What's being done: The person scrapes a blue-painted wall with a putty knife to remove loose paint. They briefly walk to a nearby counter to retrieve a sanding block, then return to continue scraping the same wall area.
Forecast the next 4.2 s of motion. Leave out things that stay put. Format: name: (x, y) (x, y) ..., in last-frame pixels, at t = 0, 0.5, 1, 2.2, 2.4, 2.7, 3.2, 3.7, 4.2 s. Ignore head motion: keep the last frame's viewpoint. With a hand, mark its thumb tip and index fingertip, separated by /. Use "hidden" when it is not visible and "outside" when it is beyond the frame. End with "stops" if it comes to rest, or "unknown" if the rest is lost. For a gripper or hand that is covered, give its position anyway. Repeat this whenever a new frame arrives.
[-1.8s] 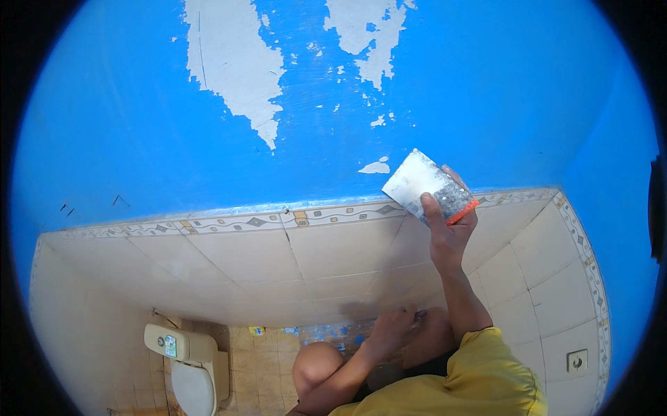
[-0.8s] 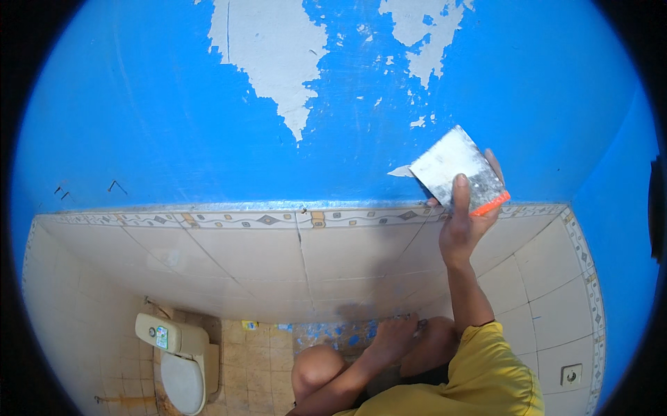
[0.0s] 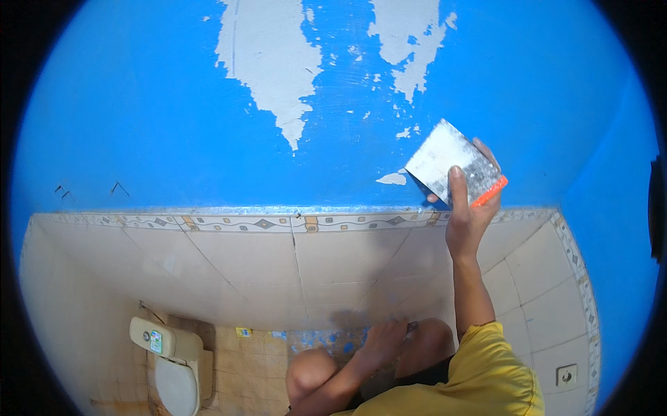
wide metal scraper with orange grip: (454, 164) (441, 139) (460, 148) (467, 118) (468, 114) (470, 113) (465, 83) (520, 18) (502, 26)
right hand: (454, 161)/(471, 134) (443, 146)/(460, 117) (458, 143)/(476, 117) (471, 117)/(485, 89) (468, 114)/(481, 87) (471, 112)/(483, 83) (470, 82)/(484, 50) (494, 14)/outside (472, 29)/outside

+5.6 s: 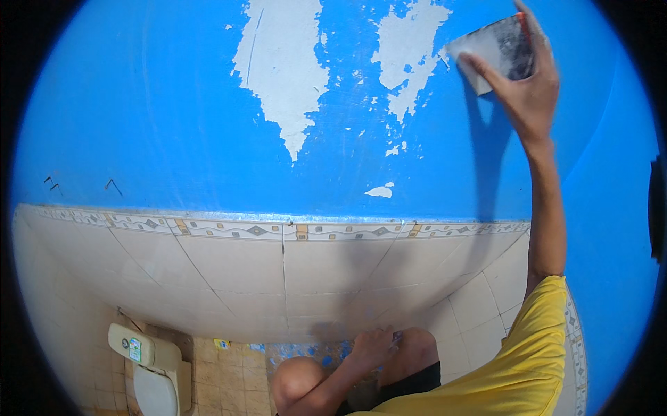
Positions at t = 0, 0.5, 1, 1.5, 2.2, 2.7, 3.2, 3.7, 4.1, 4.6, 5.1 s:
wide metal scraper with orange grip: (494, 53) (488, 62) (491, 70) (500, 67) (495, 66) (490, 66) (487, 71) (493, 70) (496, 71) (486, 77) (497, 77)
right hand: (464, 57)/(520, 1) (461, 64)/(521, 7) (473, 67)/(517, 17) (477, 63)/(526, 18) (476, 61)/(523, 18) (473, 61)/(523, 16) (466, 72)/(514, 21) (467, 72)/(517, 23) (476, 68)/(525, 24) (469, 75)/(516, 27) (477, 76)/(525, 32)

